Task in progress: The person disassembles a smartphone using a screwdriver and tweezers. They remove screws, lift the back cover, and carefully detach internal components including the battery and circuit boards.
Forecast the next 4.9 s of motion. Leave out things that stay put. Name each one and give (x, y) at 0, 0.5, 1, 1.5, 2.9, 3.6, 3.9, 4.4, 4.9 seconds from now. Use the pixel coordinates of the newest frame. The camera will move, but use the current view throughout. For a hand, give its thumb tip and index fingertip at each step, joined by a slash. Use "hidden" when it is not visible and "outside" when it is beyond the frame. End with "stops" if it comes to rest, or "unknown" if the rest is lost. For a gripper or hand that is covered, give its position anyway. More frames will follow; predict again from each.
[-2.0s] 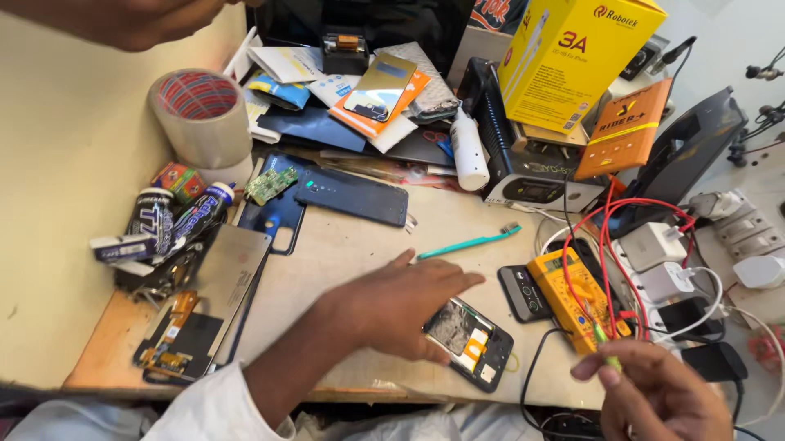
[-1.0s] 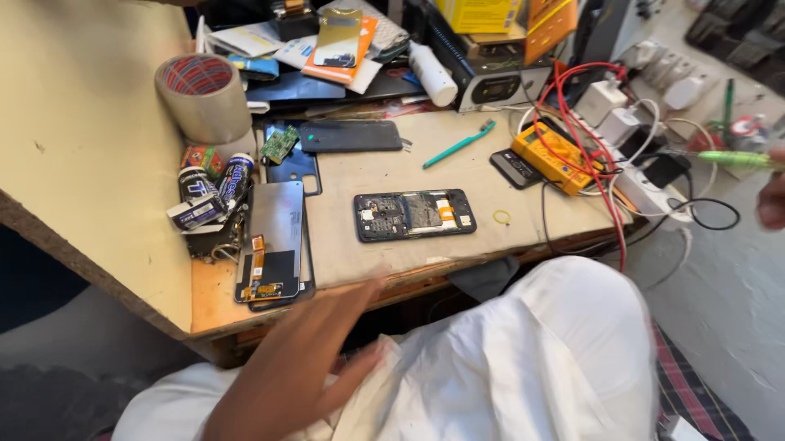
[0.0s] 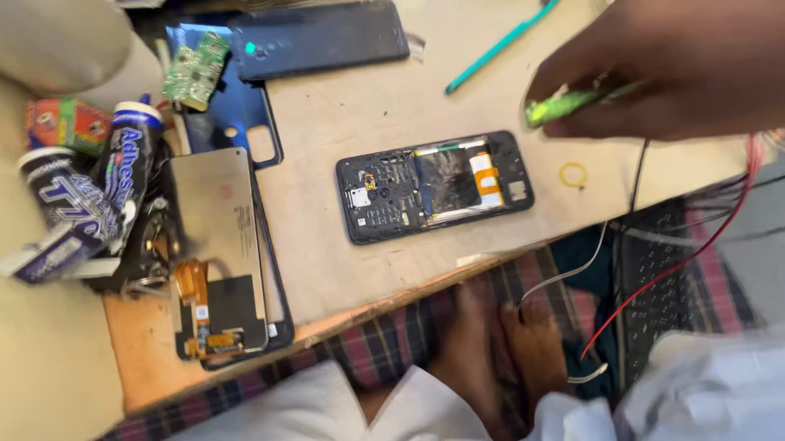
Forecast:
opened black smartphone with orange battery tab: (434, 186) (434, 186) (434, 186) (447, 188) (457, 190) (449, 193) (453, 187) stops
green screwdriver: (567, 105) (624, 35) (525, 81) (399, 110) hidden hidden hidden (380, 149) hidden
left hand: (577, 332)/(548, 270) (381, 335)/(343, 310) (379, 333)/(322, 300) (432, 265)/(317, 131) (440, 257)/(329, 134) (399, 181)/(373, 133) (384, 158)/(394, 139) (429, 209)/(293, 144) (430, 213)/(302, 153)
right hand: (578, 132)/(569, 106) (587, 70)/(584, 69) (519, 100)/(499, 67) (412, 126)/(390, 107) (407, 159)/(461, 129) (264, 146)/(234, 109) (260, 123)/(315, 91) (427, 128)/(461, 82) (391, 153)/(363, 158)

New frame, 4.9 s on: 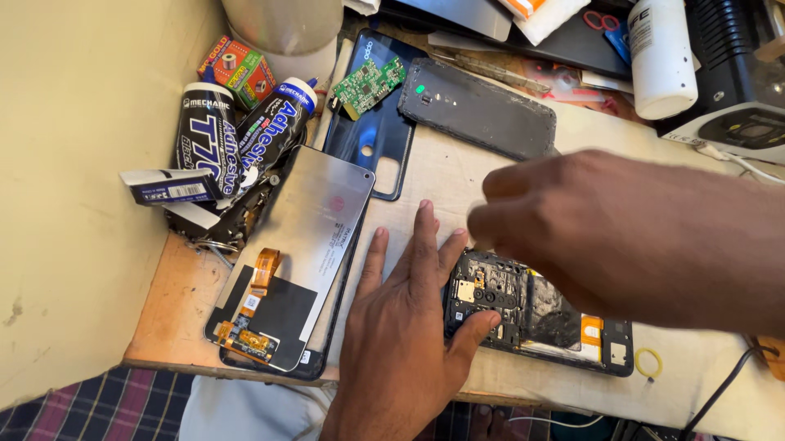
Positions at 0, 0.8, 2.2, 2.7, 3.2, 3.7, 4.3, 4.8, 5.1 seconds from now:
opened black smartphone with orange battery tab: (537, 312) (528, 319) (543, 253) (546, 273) (550, 280) (560, 260) (539, 253) (535, 260) (540, 263)
green screwdriver: hidden hidden (632, 245) (681, 274) (658, 288) (675, 298) (651, 278) (646, 258) (696, 282)
left hand: (493, 320)/(415, 205) (492, 322)/(417, 204) (562, 222)/(542, 169) (572, 215)/(558, 171) (578, 217)/(562, 183) (631, 238)/(613, 191) (606, 233)/(584, 194) (583, 217)/(554, 177) (584, 223)/(550, 185)
right hand: (504, 257)/(471, 243) (538, 257)/(506, 223) (623, 268)/(629, 253) (654, 278)/(672, 232) (655, 281)/(662, 249) (722, 318)/(634, 337) (662, 305)/(671, 248) (671, 271)/(647, 239) (661, 273)/(664, 254)

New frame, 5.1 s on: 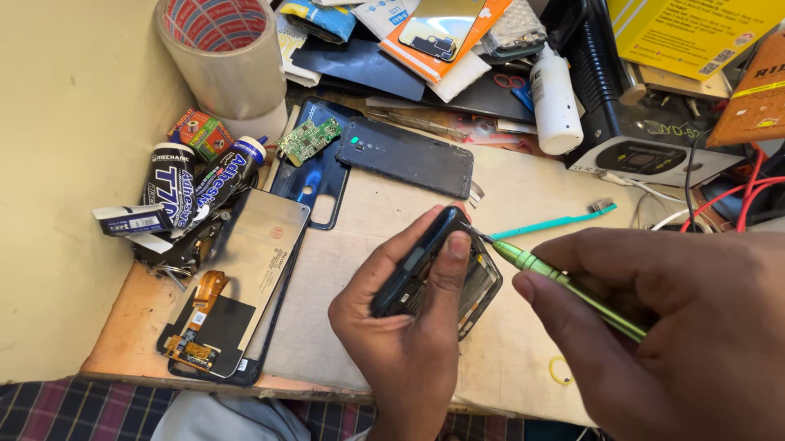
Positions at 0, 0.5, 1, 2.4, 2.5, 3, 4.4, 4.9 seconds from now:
opened black smartphone with orange battery tab: (432, 272) (424, 271) (429, 274) (438, 278) (439, 278) (455, 320) (408, 251) (418, 256)
green screwdriver: (562, 282) (532, 266) (577, 288) (555, 283) (565, 277) (595, 338) hidden (474, 227)
left hand: (461, 237)/(442, 211) (452, 235)/(434, 209) (456, 236)/(437, 212) (437, 238)/(419, 215) (428, 237)/(414, 212) (404, 265)/(415, 239) (346, 221)/(364, 166) (338, 194)/(370, 156)
right hand: (533, 276)/(539, 261) (555, 277)/(541, 256) (556, 274)/(553, 213) (572, 280)/(567, 248) (602, 286)/(597, 263) (611, 304)/(592, 312) unknown

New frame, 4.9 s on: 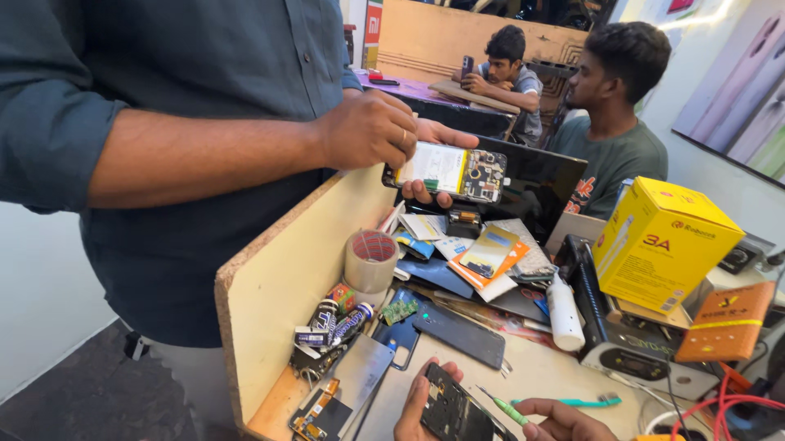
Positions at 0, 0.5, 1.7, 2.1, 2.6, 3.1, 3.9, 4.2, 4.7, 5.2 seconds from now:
opened black smartphone with orange battery tab: (464, 414) (463, 415) (465, 433) (463, 434) (452, 438) (450, 438) (450, 433) outside (451, 415) (451, 425)
green screwdriver: (513, 413) outside outside outside outside outside hidden hidden hidden hidden
left hand: (416, 353)/(436, 333) (405, 363)/(438, 344) (391, 383)/(440, 358) (393, 386)/(437, 360) (375, 397)/(429, 373) (377, 397)/(429, 371) (379, 395)/(431, 370) (382, 391)/(428, 366) (382, 367)/(431, 344) (386, 379)/(429, 359)
right hand: (519, 418)/(516, 403) outside/(504, 430) outside outside outside outside outside (451, 407)/(448, 389) (475, 430)/(473, 414) outside

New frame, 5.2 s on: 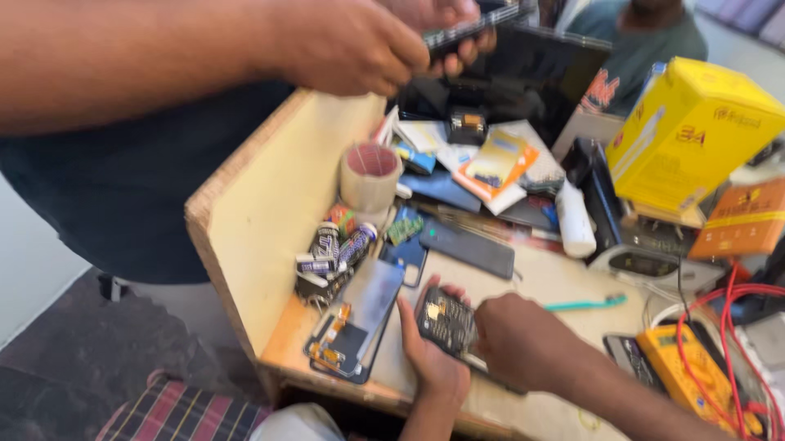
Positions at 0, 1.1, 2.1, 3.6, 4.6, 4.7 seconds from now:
opened black smartphone with orange battery tab: (464, 333) (479, 344) (474, 346) (467, 342) (476, 344) (474, 343)
right hand: (478, 348)/(496, 348) (486, 319)/(490, 311) (487, 358)/(479, 332) (494, 359)/(488, 350) (491, 367)/(526, 373) (488, 365)/(519, 373)

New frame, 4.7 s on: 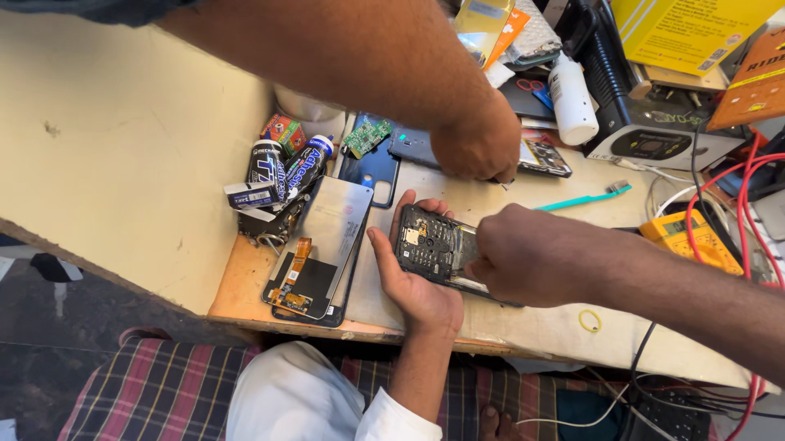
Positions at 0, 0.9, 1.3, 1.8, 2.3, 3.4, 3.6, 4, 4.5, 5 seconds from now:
opened black smartphone with orange battery tab: (459, 255) (440, 257) (491, 282) (501, 318) (485, 272) (467, 261) (469, 261) (469, 261) (471, 261) (476, 259)
green screwdriver: hidden (573, 265) (599, 252) (558, 218) (592, 271) (588, 280) stops
opened smartphone with white and yellow battery: (537, 157) (537, 157) (537, 157) (537, 157) (537, 157) (566, 177) (572, 166) (590, 154) (588, 156) (564, 168)
left hand: (367, 232)/(412, 192) (318, 228)/(373, 187) (348, 296)/(434, 250) (469, 290)/(474, 283) (415, 261)/(446, 252) (431, 240)/(439, 235) (432, 240)/(439, 233) (431, 239)/(441, 237) (436, 238)/(442, 232) (424, 238)/(439, 227)
right hand: (476, 277)/(510, 281) (553, 260)/(535, 272) (570, 259)/(558, 263) (513, 248)/(513, 236) (572, 281)/(564, 252) (589, 218)/(536, 151) (595, 197)/(558, 155) (612, 153)/(589, 133) (608, 167)/(596, 137) (592, 197)/(583, 169)

